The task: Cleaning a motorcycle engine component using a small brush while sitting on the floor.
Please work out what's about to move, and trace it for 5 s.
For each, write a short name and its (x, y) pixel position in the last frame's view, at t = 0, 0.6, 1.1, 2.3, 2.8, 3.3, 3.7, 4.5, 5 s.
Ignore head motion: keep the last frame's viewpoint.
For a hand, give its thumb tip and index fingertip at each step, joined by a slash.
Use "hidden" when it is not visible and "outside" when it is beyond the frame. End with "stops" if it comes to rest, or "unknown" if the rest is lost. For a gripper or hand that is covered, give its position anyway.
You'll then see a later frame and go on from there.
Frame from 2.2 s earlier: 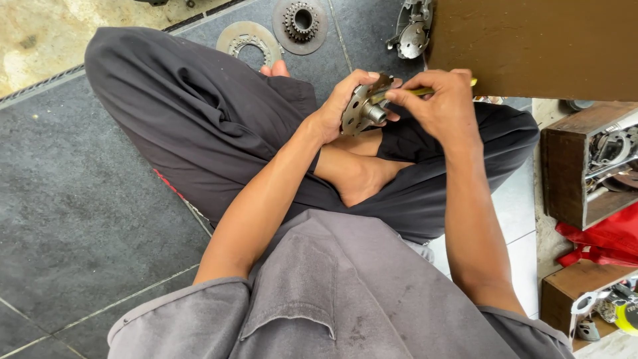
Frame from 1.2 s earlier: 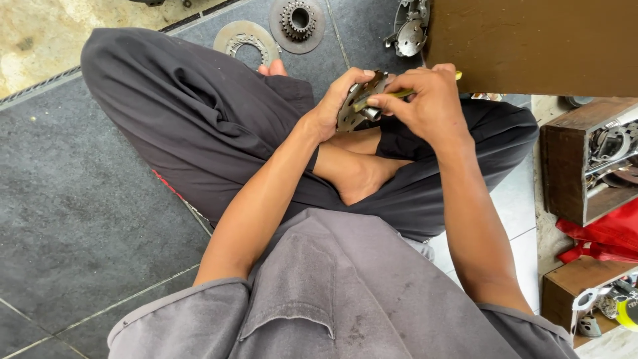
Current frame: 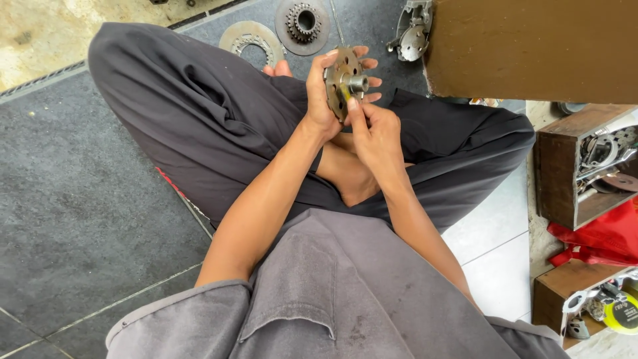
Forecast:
small yellow-handled wire brush: (352, 106) (355, 108) (350, 122) (354, 123) (349, 120) (345, 110) (344, 108) (347, 102) (350, 106)
left hand: (329, 55)/(365, 47) (322, 52)/(360, 42) (320, 49)/(360, 39) (319, 50)/(358, 41) (319, 51)/(356, 40) (326, 54)/(359, 44) (320, 54)/(354, 41) (320, 53)/(349, 39) (314, 51)/(348, 38)
right hand: (352, 106)/(348, 124) (358, 110)/(363, 131) (353, 125)/(358, 142) (353, 124)/(360, 139) (349, 120)/(354, 136) (346, 113)/(351, 131) (343, 109)/(346, 125) (344, 97)/(345, 115) (351, 108)/(357, 126)

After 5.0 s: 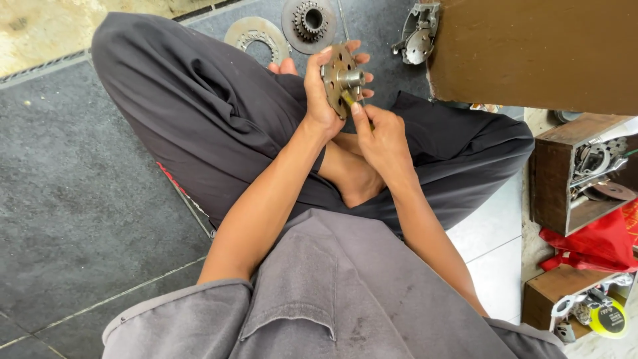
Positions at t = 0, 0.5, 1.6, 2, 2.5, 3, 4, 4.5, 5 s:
perforated metal clutch plate with hub: (341, 80) (340, 79) (338, 79) (339, 78) (344, 81) (348, 81) (341, 37) outside outside
small yellow-handled wire brush: (356, 109) (356, 117) (357, 116) (353, 121) (366, 141) (361, 155) (407, 180) (409, 151) (418, 119)
left hand: (323, 53)/(357, 41) (320, 52)/(356, 41) (318, 53)/(351, 40) (321, 52)/(353, 38) (339, 63)/(359, 41) (347, 64)/(365, 40) (308, 1)/outside outside outside
right hand: (357, 110)/(361, 128) (357, 120)/(365, 140) (359, 118)/(363, 138) (353, 123)/(357, 145) (359, 108)/(358, 135) (354, 119)/(357, 145) (411, 138)/(404, 169) (405, 121)/(403, 140) (415, 101)/(410, 116)

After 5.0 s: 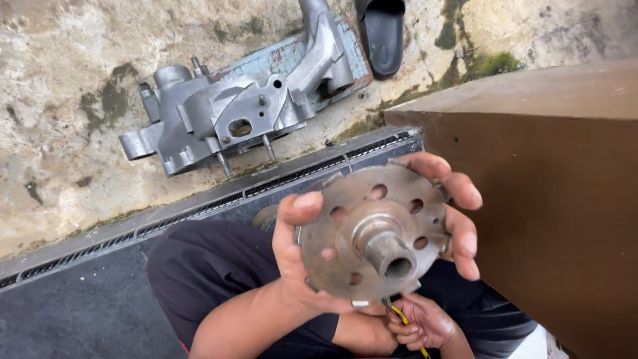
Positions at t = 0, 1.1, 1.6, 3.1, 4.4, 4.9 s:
perforated metal clutch plate with hub: (373, 233) (328, 236) (320, 244) (318, 233) (328, 231) (337, 235)
small yellow-handled wire brush: (405, 321) (347, 302) (337, 280) (328, 270) (330, 285) (335, 262)
left hand: (315, 202)/(437, 172) (302, 213)/(356, 193) (297, 242)/(359, 185) (297, 215)/(338, 183) (311, 200)/(353, 187) (319, 203)/(363, 191)
right hand: (405, 294)/(398, 317) (354, 322)/(346, 289) (341, 309)/(333, 277) (332, 303)/(321, 272) (342, 314)/(328, 286) (348, 298)/(332, 269)

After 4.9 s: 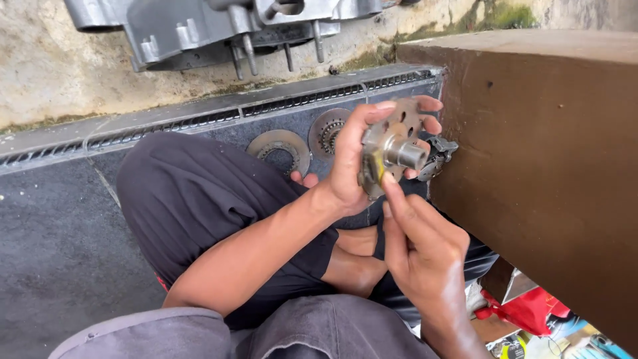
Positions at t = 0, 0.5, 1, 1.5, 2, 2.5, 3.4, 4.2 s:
perforated metal clutch plate with hub: (392, 148) (388, 150) (394, 164) (398, 165) (401, 159) (387, 148) (381, 144) (378, 143)
small yellow-handled wire brush: (383, 179) (387, 199) (403, 203) (417, 219) (402, 199) (395, 190) (386, 192) (385, 190)
left hand: (383, 105)/(433, 99) (378, 113)/(429, 104) (386, 124)/(432, 119) (385, 127)/(441, 112) (402, 150)/(434, 97) (387, 124)/(424, 87) (375, 118)/(412, 86) (371, 116)/(410, 89)
right hand: (390, 219)/(382, 186) (393, 230)/(388, 199) (407, 231)/(402, 203) (416, 234)/(417, 206) (405, 201)/(409, 171) (395, 210)/(397, 179) (385, 220)/(386, 186) (382, 220)/(385, 184)

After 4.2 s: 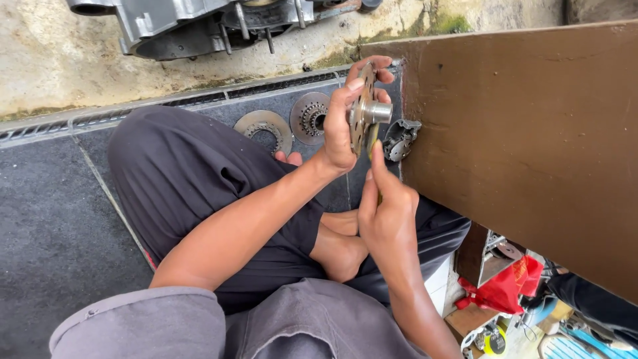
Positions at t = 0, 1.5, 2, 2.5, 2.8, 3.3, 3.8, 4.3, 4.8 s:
perforated metal clutch plate with hub: (364, 110) (353, 182) (344, 176) (347, 179) (350, 178) (347, 180) (350, 178) (359, 193) (357, 197)
small yellow-handled wire brush: (373, 155) (390, 198) (374, 200) (366, 194) (366, 197) (368, 188) (365, 202) (385, 211) (400, 203)
left hand: (356, 84)/(387, 59) (358, 192)/(353, 175) (354, 189)/(347, 177) (360, 191)/(349, 182) (365, 192)/(353, 183) (364, 191)/(351, 183) (365, 195)/(353, 188) (369, 208)/(362, 207) (363, 214)/(354, 213)
right hand: (373, 183)/(372, 148) (382, 199)/(383, 187) (374, 218)/(376, 197) (367, 211)/(364, 195) (368, 213)/(365, 198) (370, 206)/(367, 190) (367, 216)/(363, 202) (374, 207)/(372, 199) (372, 204)/(377, 206)

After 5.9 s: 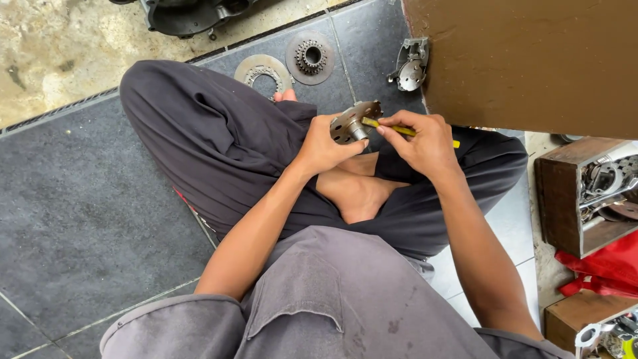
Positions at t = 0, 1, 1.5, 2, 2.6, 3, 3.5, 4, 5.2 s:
perforated metal clutch plate with hub: (355, 123) (364, 130) (353, 89) (372, 24) hidden hidden outside outside outside
small yellow-handled wire brush: (407, 132) (397, 137) (384, 109) (424, 5) hidden hidden hidden outside (328, 25)
left hand: (364, 136)/(358, 137) (366, 148)/(371, 126) (370, 111)/(360, 112) outside unknown
right hand: (384, 130)/(383, 123) (377, 137)/(376, 134) (359, 124)/(369, 88) (369, 49)/outside unknown

